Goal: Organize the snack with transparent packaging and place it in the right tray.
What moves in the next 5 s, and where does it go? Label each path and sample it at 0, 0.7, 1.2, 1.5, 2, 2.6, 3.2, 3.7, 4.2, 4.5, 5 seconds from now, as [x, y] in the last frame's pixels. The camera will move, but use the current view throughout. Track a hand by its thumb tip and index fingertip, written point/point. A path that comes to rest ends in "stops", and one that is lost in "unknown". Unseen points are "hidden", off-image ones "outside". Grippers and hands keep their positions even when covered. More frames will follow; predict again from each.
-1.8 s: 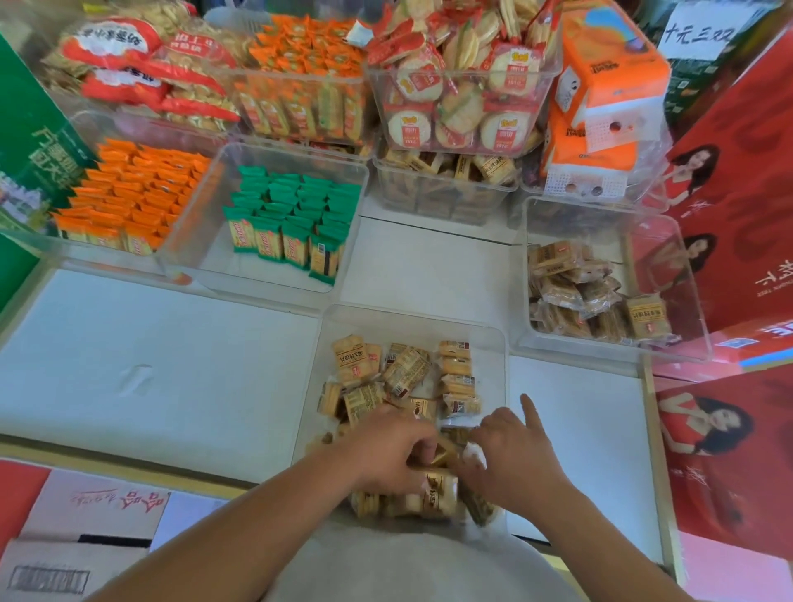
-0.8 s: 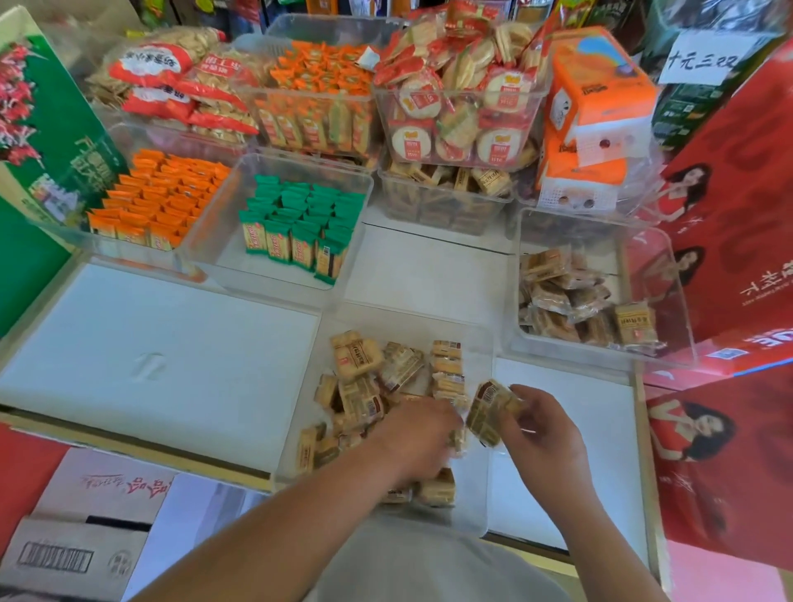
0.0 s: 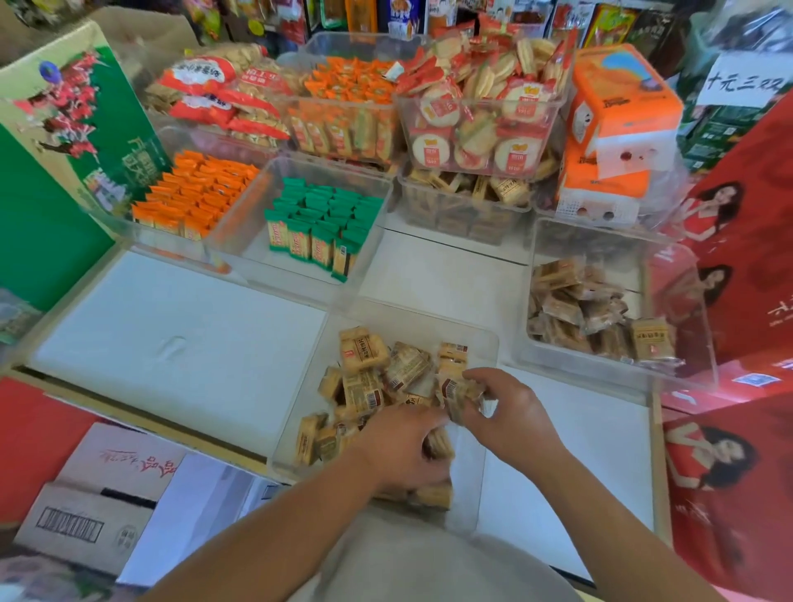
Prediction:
tan snack in clear wrapper: [462, 396] [445, 425] [443, 422] [439, 424] [440, 426] hidden hidden hidden hidden hidden hidden
tan snack in clear wrapper: hidden hidden hidden hidden hidden hidden hidden hidden [366, 388] [370, 356] [391, 360]
tan snack in clear wrapper: hidden hidden hidden hidden hidden hidden [427, 497] [427, 497] [427, 497] [427, 497] [434, 479]
left hand: [450, 455]/[449, 421] [440, 436]/[433, 407] [408, 481]/[427, 447] [408, 455]/[403, 434] [365, 390]/[364, 350] [425, 480]/[420, 458] [407, 473]/[407, 444] [373, 448]/[370, 423] [362, 402]/[355, 409] [350, 363]/[340, 360] [446, 498]/[432, 500]
right hand: [462, 406]/[462, 377] [435, 450]/[436, 400] [429, 444]/[438, 416] [437, 461]/[432, 429] [437, 444]/[434, 400] [432, 441]/[435, 420] [443, 455]/[438, 418] [441, 464]/[433, 425] [445, 488]/[434, 455] [413, 449]/[418, 443] [474, 464]/[469, 454]

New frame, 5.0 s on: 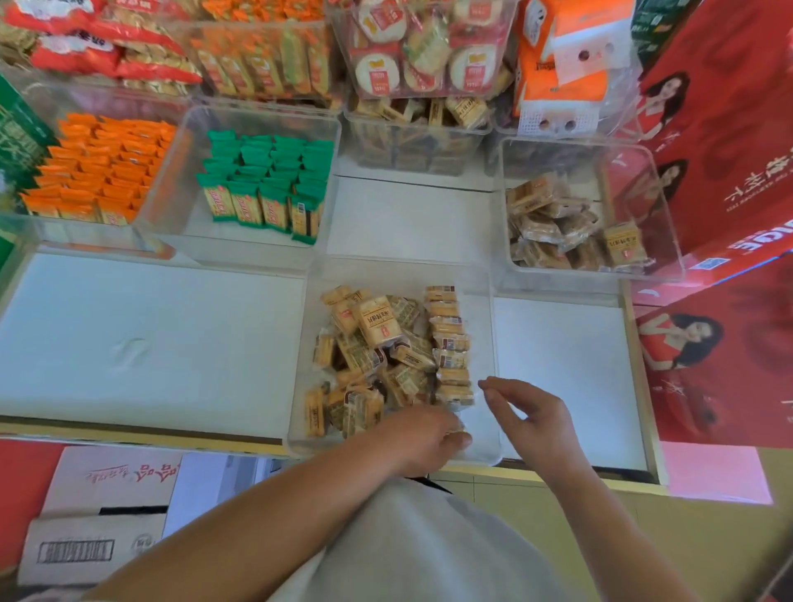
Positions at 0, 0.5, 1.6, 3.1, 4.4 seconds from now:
tan snack in clear wrapper: [448, 418] [452, 401] [457, 400] hidden hidden
tan snack in clear wrapper: hidden hidden hidden [396, 312] [413, 306]
left hand: [469, 434]/[453, 438] [472, 420]/[438, 408] [484, 437]/[445, 430] [393, 313]/[396, 308] [415, 314]/[408, 285]
right hand: [489, 397]/[483, 389] [494, 407]/[485, 394] [484, 403]/[479, 390] [457, 314]/[456, 292] [443, 290]/[441, 285]

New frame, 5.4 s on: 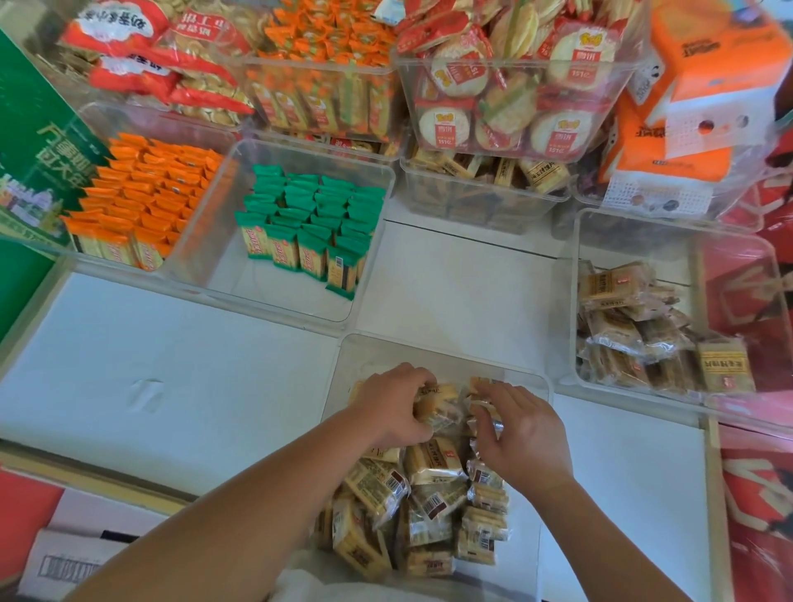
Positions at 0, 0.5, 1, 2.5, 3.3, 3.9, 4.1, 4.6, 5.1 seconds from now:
tan snack in clear wrapper: [439, 406] [442, 403] [446, 392] [441, 388] [442, 394] stops
tan snack in clear wrapper: hidden hidden hidden hidden hidden hidden hidden [410, 451] [403, 435]
left hand: [431, 431]/[437, 380] [439, 426]/[440, 367] [395, 426]/[396, 411] [404, 431]/[407, 425] [445, 484]/[442, 431] [416, 455]/[429, 441] [430, 449]/[438, 429] [413, 453]/[422, 410] [400, 453]/[390, 448]
right hand: [484, 413]/[479, 391] [435, 424]/[452, 359] [433, 417]/[447, 368] [438, 428]/[446, 388] [454, 428]/[460, 402] [452, 424]/[460, 399] [456, 430]/[458, 400] [440, 446]/[432, 415] [446, 449]/[454, 439]

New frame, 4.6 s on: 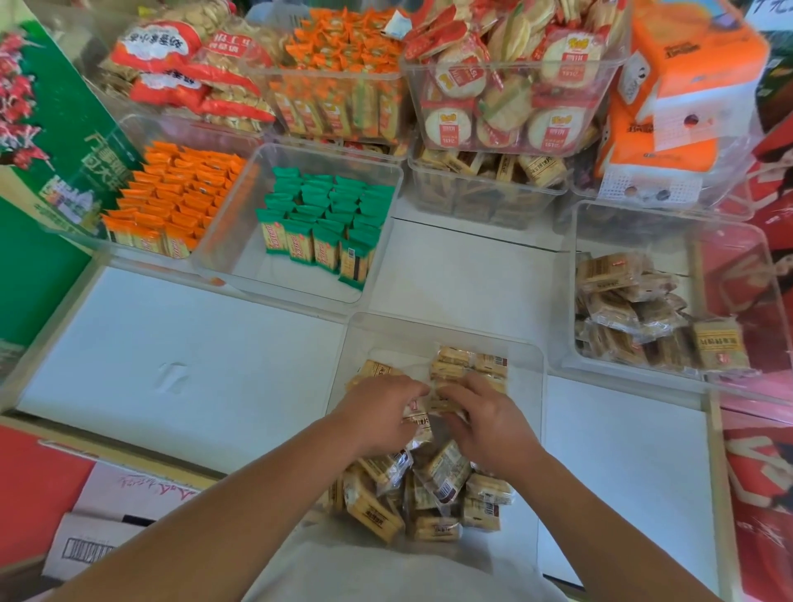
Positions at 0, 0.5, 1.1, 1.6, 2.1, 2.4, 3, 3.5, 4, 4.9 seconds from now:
tan snack in clear wrapper: [418, 422] [411, 406] [413, 413] [414, 383] [454, 363] [459, 366] [447, 347] [414, 349] hidden hidden
small stack of tan snacks in clear wrappers: hidden hidden hidden hidden [405, 372] [411, 397] [403, 387] [373, 380] [377, 376] [389, 339]
left hand: [420, 423]/[428, 385] [408, 421]/[399, 420] [402, 398]/[410, 406] [400, 395]/[402, 367] [399, 377]/[391, 351] [400, 396]/[407, 374] [402, 406]/[391, 369] [382, 400]/[360, 351] [390, 404]/[377, 339] [346, 362]/[339, 311]
right hand: [446, 418]/[438, 389] [451, 424]/[460, 414] [454, 411]/[451, 403] [422, 381]/[416, 364] [460, 361]/[465, 346] [467, 361]/[474, 348] [458, 342]/[466, 327] [415, 349]/[413, 339] [390, 405]/[384, 352] [386, 357]/[397, 311]

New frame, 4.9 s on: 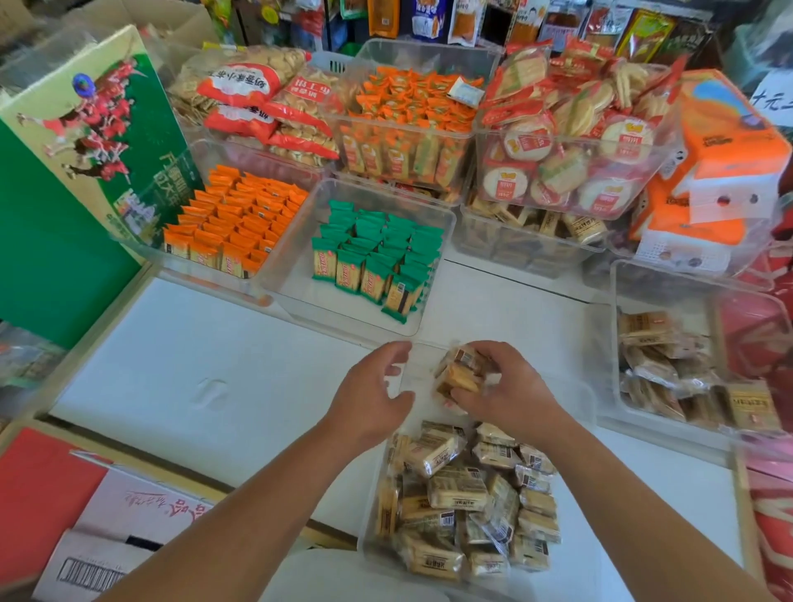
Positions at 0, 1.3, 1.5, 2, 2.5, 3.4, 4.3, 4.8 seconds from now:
small stack of tan snacks in clear wrappers: [461, 376] [441, 379] [446, 379] [446, 379] hidden hidden hidden hidden
tan snack in clear wrapper: [436, 449] [436, 449] [445, 447] [458, 420] [464, 392] [422, 402] [458, 400] [461, 402]
left hand: [415, 395]/[409, 345] [407, 426]/[413, 407] [436, 474]/[438, 443] [456, 435]/[455, 394] [408, 398]/[409, 375] [390, 417]/[383, 391] [451, 435]/[444, 440] [439, 458]/[441, 429]
right hand: [455, 393]/[466, 349] [460, 377]/[480, 396] [466, 404]/[471, 410] [455, 440]/[451, 392] [471, 387]/[475, 370] [412, 409]/[416, 391] [462, 402]/[487, 398] [478, 450]/[490, 426]

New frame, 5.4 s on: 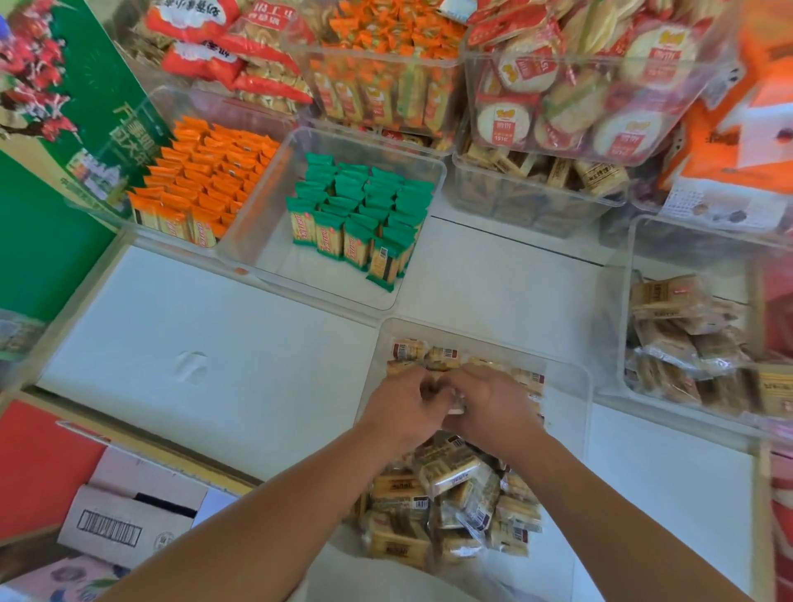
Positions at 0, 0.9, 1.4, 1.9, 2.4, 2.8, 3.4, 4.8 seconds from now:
tan snack in clear wrapper: hidden [369, 433] [380, 423] [397, 397] [403, 395] [403, 395] [403, 395] hidden
tan snack in clear wrapper: [449, 467] [449, 467] [449, 467] [449, 467] [446, 462] [448, 456] [490, 444] [436, 417]
left hand: [451, 386]/[441, 385] [352, 438]/[353, 415] [345, 439]/[345, 405] [347, 426]/[354, 397] [436, 451]/[433, 444] [420, 476]/[428, 457] [444, 469]/[444, 432] [387, 423]/[391, 410]
right hand: [438, 416]/[445, 393] [429, 415]/[434, 399] [393, 436]/[389, 409] [413, 395]/[426, 388] [423, 486]/[423, 447] [449, 467]/[432, 434] [496, 438]/[504, 411] [447, 438]/[441, 413]

